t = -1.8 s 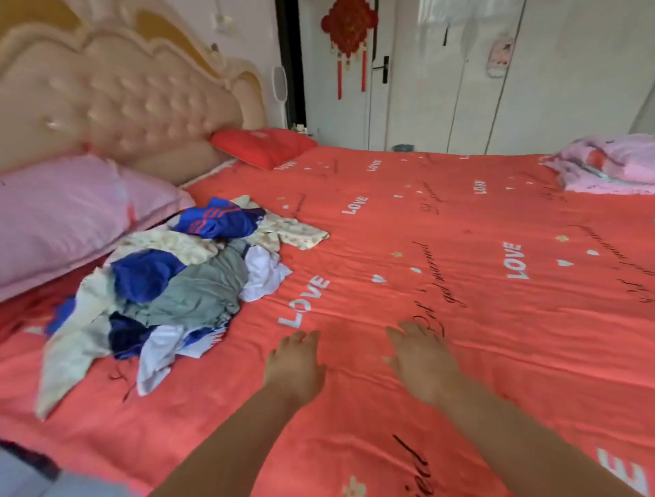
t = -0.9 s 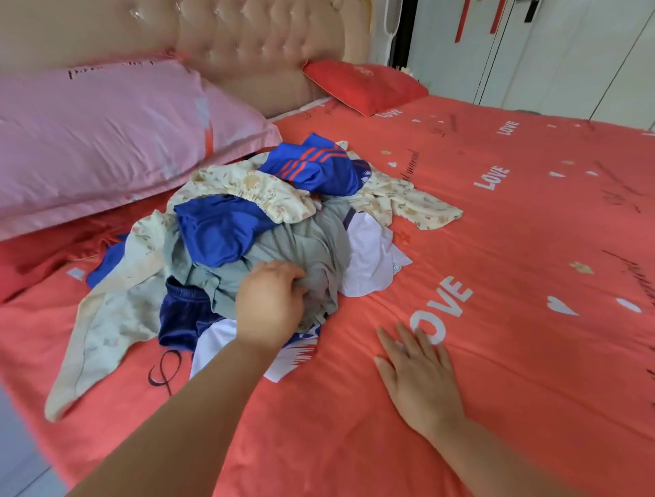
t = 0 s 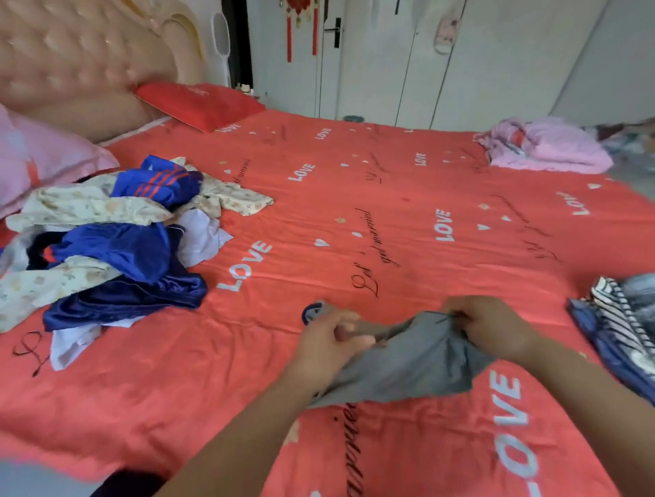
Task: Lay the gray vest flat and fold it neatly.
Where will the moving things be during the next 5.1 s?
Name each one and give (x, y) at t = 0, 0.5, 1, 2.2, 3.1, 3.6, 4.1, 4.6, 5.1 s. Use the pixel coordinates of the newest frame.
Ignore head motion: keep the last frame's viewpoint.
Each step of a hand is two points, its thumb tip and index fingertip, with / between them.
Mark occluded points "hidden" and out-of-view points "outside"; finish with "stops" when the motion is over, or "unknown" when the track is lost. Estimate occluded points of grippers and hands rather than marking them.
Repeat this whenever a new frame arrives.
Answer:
gray vest with purple trim: (404, 361) (395, 380) (407, 331) (432, 372) (458, 432) (451, 380) (494, 334) (512, 343) (515, 368)
left hand: (367, 335)/(362, 319) (343, 384)/(337, 350) (393, 256)/(387, 229) (386, 277)/(387, 287) (369, 378)/(369, 380) (373, 264)/(386, 277) (408, 229)/(418, 127) (389, 24)/(402, 31) outside/(349, 12)
right hand: (462, 326)/(436, 322) (402, 398)/(400, 355) (442, 302)/(439, 278) (516, 345)/(512, 352) (485, 360)/(472, 346) (556, 300)/(538, 281) outside outside unknown

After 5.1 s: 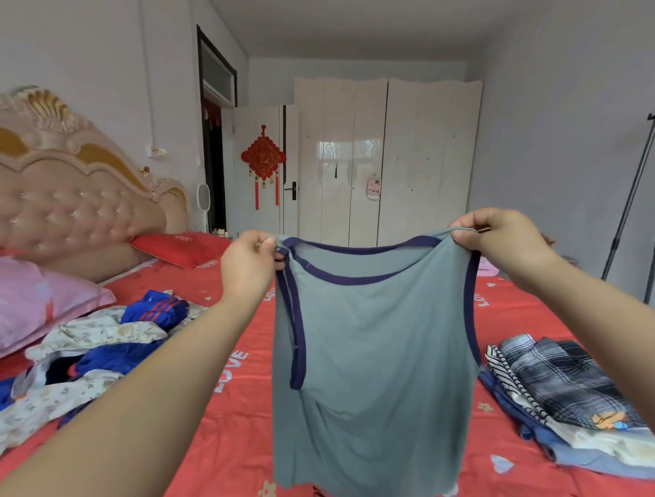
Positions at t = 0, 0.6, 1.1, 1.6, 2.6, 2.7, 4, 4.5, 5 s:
gray vest with purple trim: (377, 369) (366, 374) (362, 387) (360, 386) (364, 385) (361, 391) (358, 354) (372, 357) (356, 371)
left hand: (266, 237)/(278, 244) (266, 248)/(269, 257) (278, 245)/(270, 271) (292, 275)/(287, 283) (295, 226)/(293, 223) (314, 241)/(324, 238) (273, 207)/(280, 201) (254, 196)/(264, 182) (292, 256)/(297, 254)
right hand: (451, 233)/(447, 232) (430, 237)/(426, 236) (436, 262)/(432, 262) (456, 248)/(451, 253) (429, 236)/(429, 232) (403, 240)/(401, 234) (431, 223)/(445, 225) (504, 216)/(470, 218) (428, 267)/(429, 266)

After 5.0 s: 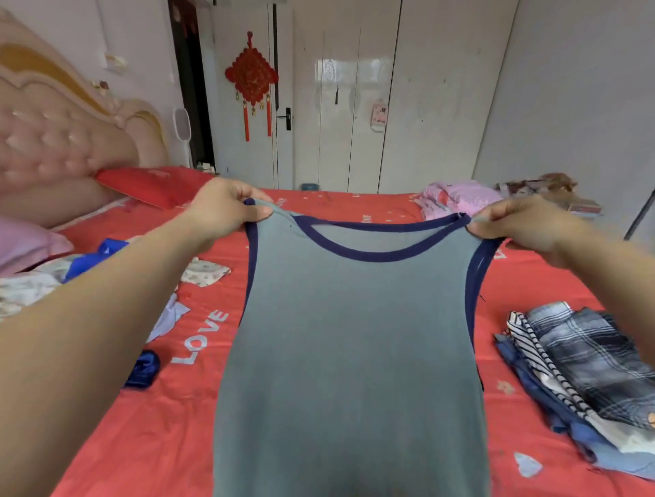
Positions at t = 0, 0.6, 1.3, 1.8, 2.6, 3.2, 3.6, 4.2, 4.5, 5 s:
gray vest with purple trim: (355, 369) (348, 425) (345, 442) (345, 457) (347, 457) (348, 463) (349, 467) (353, 429) (349, 429) (348, 484)
left hand: (266, 210)/(273, 207) (304, 318)/(299, 310) (257, 357)/(253, 369) (259, 410)/(247, 408) outside/(199, 492) outside/(194, 495) (265, 420)/(260, 397) (302, 326)/(307, 317) (297, 319)/(294, 315) (272, 428)/(283, 413)
right hand: (467, 230)/(470, 229) (391, 330)/(391, 321) (421, 378)/(429, 379) (427, 433)/(432, 433) outside outside (433, 443)/(436, 418) (390, 334)/(387, 329) (394, 330)/(393, 334) (439, 457)/(431, 450)

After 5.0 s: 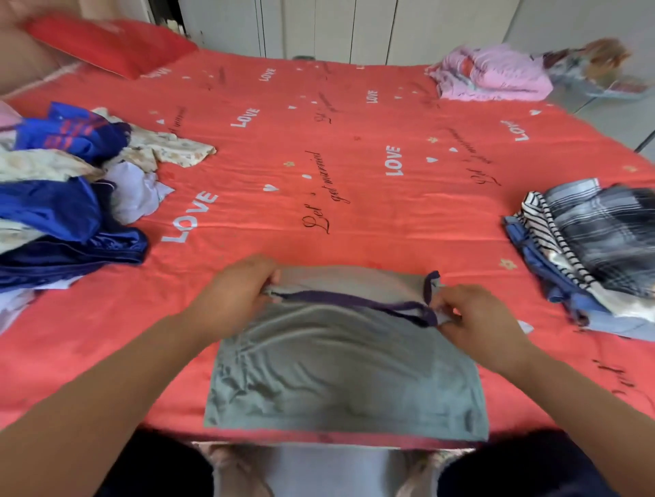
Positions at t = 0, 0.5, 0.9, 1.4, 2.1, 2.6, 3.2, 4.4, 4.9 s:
gray vest with purple trim: (348, 348) (346, 363) (346, 363) (346, 355) (278, 359) (280, 355) (287, 347) outside (616, 236)
left hand: (267, 300)/(278, 286) (305, 359)/(296, 351) (489, 352)/(438, 321) (443, 360)/(441, 331) (226, 355)/(207, 337) (231, 375)/(203, 332) (259, 349)/(253, 312) outside/(614, 155) (617, 258)/(622, 247)
right hand: (444, 326)/(436, 320) (439, 358)/(432, 355) (466, 314)/(465, 305) (444, 289)/(445, 289) (261, 282)/(273, 276) (327, 345)/(337, 313) (317, 341)/(327, 311) outside outside

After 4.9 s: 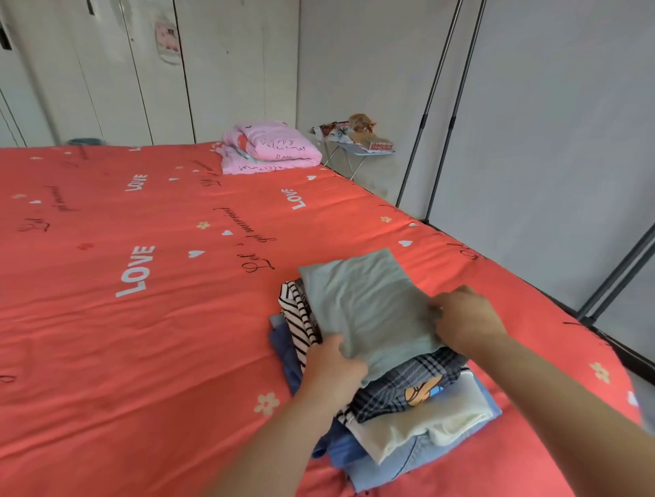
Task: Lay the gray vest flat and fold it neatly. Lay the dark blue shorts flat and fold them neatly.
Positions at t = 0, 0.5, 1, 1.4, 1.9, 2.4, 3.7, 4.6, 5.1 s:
left hand: (360, 365)/(362, 348) (323, 396)/(331, 366) outside unknown
right hand: (443, 314)/(428, 305) (358, 341)/(361, 325) outside unknown

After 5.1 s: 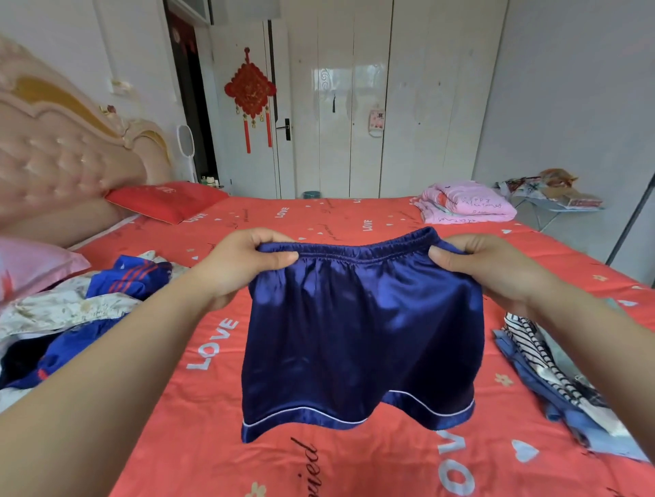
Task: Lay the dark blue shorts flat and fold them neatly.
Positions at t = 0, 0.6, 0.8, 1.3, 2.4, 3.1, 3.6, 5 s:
dark blue satin shorts: (363, 333) (338, 370) (338, 357) (349, 338) (373, 438) (408, 409) (591, 343) hidden
left hand: (295, 259)/(300, 251) (358, 256)/(355, 261) (351, 290)/(361, 276) (327, 267)/(332, 262) (344, 417)/(314, 391) (373, 397)/(369, 369) (539, 345)/(527, 316) (241, 387)/(240, 360)
right hand: (424, 252)/(416, 262) (356, 297)/(337, 297) (366, 294)/(359, 250) (360, 269)/(359, 266) (398, 422)/(406, 399) (443, 402)/(433, 378) (629, 334)/(611, 311) (291, 374)/(288, 359)

